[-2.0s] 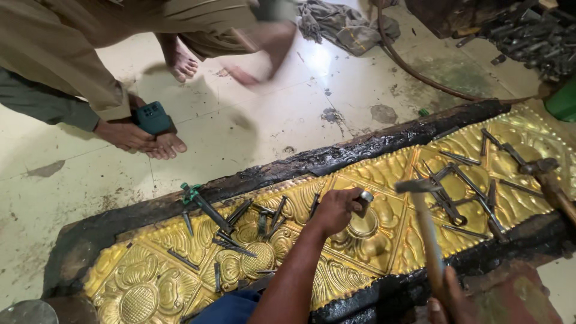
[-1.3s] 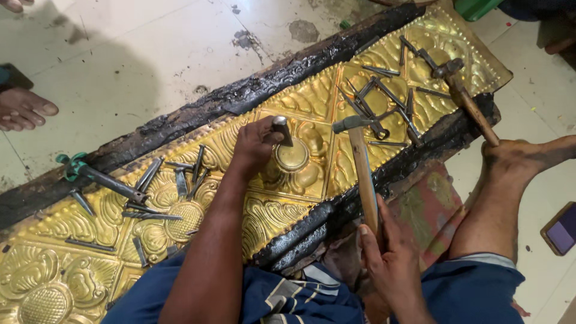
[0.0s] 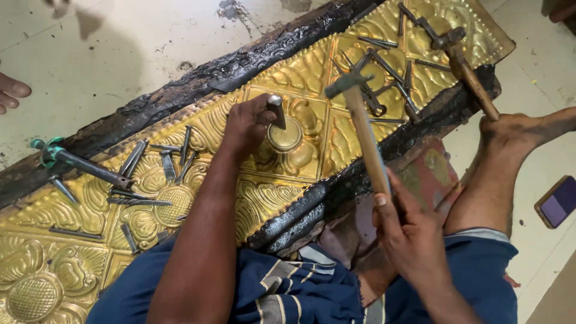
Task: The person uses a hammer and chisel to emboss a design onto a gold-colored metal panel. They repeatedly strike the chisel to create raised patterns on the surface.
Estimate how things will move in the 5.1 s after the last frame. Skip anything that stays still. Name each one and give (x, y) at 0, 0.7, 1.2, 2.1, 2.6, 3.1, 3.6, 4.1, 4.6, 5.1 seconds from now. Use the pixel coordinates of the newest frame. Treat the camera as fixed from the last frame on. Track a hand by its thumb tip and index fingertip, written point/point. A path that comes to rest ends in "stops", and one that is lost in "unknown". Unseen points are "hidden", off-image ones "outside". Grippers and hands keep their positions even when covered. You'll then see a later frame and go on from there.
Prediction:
wooden-handled steel hammer: (370, 144) (434, 130) (447, 150) (500, 176) (378, 151) (341, 158) (463, 140) (376, 165) (349, 162) (367, 199)
wide flat steel chisel: (276, 112) (285, 118) (286, 120) (286, 121) (287, 123) (290, 121) (295, 124) (294, 132) (296, 126) (278, 153)
left hand: (273, 113)/(277, 104) (281, 112)/(283, 109) (280, 114)/(284, 112) (281, 118)/(282, 118) (284, 121)/(286, 118) (284, 122)/(287, 121) (286, 122)/(289, 123) (281, 129)/(289, 125) (285, 129)/(291, 123) (273, 153)/(277, 147)
right hand: (382, 198)/(389, 168) (432, 199)/(430, 189) (419, 210)/(430, 188) (469, 212)/(465, 205) (379, 204)/(391, 177) (378, 209)/(374, 184) (440, 205)/(444, 194) (381, 211)/(389, 189) (360, 206)/(367, 183) (378, 241)/(386, 210)

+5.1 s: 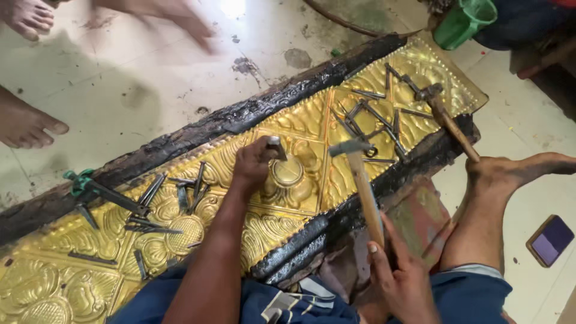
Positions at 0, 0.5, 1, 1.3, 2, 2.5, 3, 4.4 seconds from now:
wooden-handled steel hammer: (365, 196) (465, 110) (385, 117) (387, 116) (390, 113) (512, 141) (339, 138) (405, 141)
wide flat steel chisel: (276, 148) (281, 114) (279, 102) (279, 109) (281, 108) (289, 110) (293, 116) (260, 70)
left hand: (271, 148)/(275, 141) (277, 114)/(281, 108) (273, 103)/(282, 101) (275, 109)/(281, 111) (277, 106)/(284, 107) (281, 105)/(287, 107) (287, 107)/(292, 111) (256, 83)/(264, 76)
right hand: (375, 238)/(385, 207) (449, 182)/(487, 135) (390, 174)/(402, 141) (400, 183)/(404, 165) (396, 190)/(401, 167) (413, 194)/(430, 175) (382, 189)/(404, 169) (387, 194)/(392, 177)

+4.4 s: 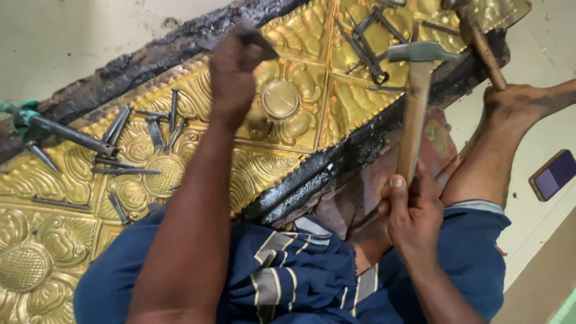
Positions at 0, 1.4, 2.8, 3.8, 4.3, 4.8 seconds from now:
wooden-handled steel hammer: (413, 121) hidden (393, 121) (425, 87) (417, 86) (379, 101)
wide flat steel chisel: (257, 43) (277, 74) (279, 65) (283, 74) (284, 71) (285, 77)
left hand: (253, 58)/(262, 50) (273, 78)/(275, 68) (278, 71)/(278, 64) (279, 77)/(279, 74) (280, 76)/(278, 65) (279, 77)/(279, 68)
right hand: (392, 178)/(398, 160) (380, 142)/(392, 118) (386, 189)/(397, 161) (422, 163)/(436, 126) (409, 151)/(414, 131) (426, 163)/(417, 149)

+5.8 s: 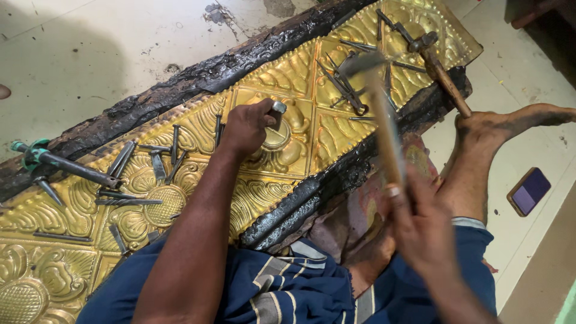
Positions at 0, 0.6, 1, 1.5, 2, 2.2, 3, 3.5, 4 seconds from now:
wooden-handled steel hammer: (386, 133) (361, 159) (364, 148) (356, 161) (360, 163) (460, 116) (408, 142) (356, 165) (455, 136)
wide flat steel chisel: (276, 115) (278, 113) (273, 117) (275, 108) (282, 117) (283, 117) (288, 118) (285, 115) (291, 120)
left hand: (266, 102)/(274, 108) (270, 110)/(275, 109) (268, 111)/(275, 111) (274, 115)/(276, 108) (273, 103)/(280, 114) (272, 106)/(280, 113) (275, 104)/(286, 119) (279, 116)/(283, 115) (281, 105)/(284, 122)
right hand: (394, 187)/(399, 164) (365, 209)/(374, 184) (375, 202)/(384, 177) (365, 212)/(366, 192) (370, 211)/(374, 184) (446, 190)/(445, 175) (412, 199)/(410, 184) (364, 208)/(369, 190) (433, 203)/(431, 196)

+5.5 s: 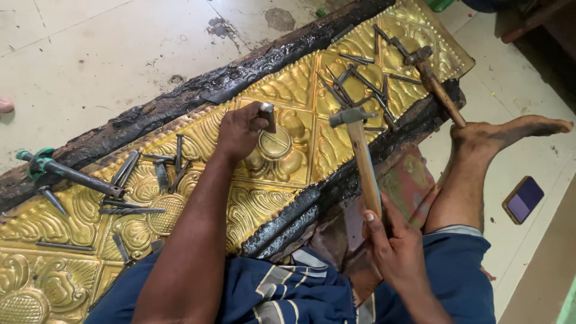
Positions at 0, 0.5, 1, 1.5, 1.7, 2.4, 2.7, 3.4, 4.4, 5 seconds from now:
wooden-handled steel hammer: (364, 169) (380, 136) (347, 134) (317, 146) (363, 116) (354, 143) (353, 148) (321, 165) (343, 144) (356, 114)
right hand: (368, 213)/(372, 192) (398, 192)/(404, 161) (356, 183)/(358, 160) (339, 188)/(342, 170) (361, 174)/(366, 149) (366, 189)/(366, 169) (367, 197)/(360, 181) (340, 209)/(334, 182) (353, 194)/(359, 168) (372, 173)/(377, 146)

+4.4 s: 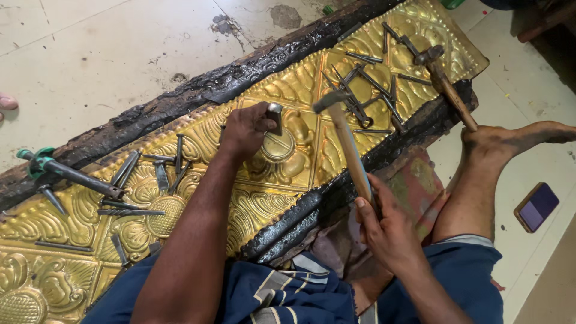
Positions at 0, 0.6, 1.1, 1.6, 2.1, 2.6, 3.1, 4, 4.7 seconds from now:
wooden-handled steel hammer: (350, 151) (364, 121) (331, 154) (422, 105) (329, 149) (513, 93) (366, 139) (375, 147) (357, 165)
right hand: (360, 203)/(366, 176) (379, 182)/(385, 154) (346, 194)/(354, 170) (421, 169)/(427, 140) (351, 189)/(353, 166) (478, 165)/(468, 168) (371, 192)/(377, 172) (379, 201)/(380, 178) (358, 218)/(367, 190)

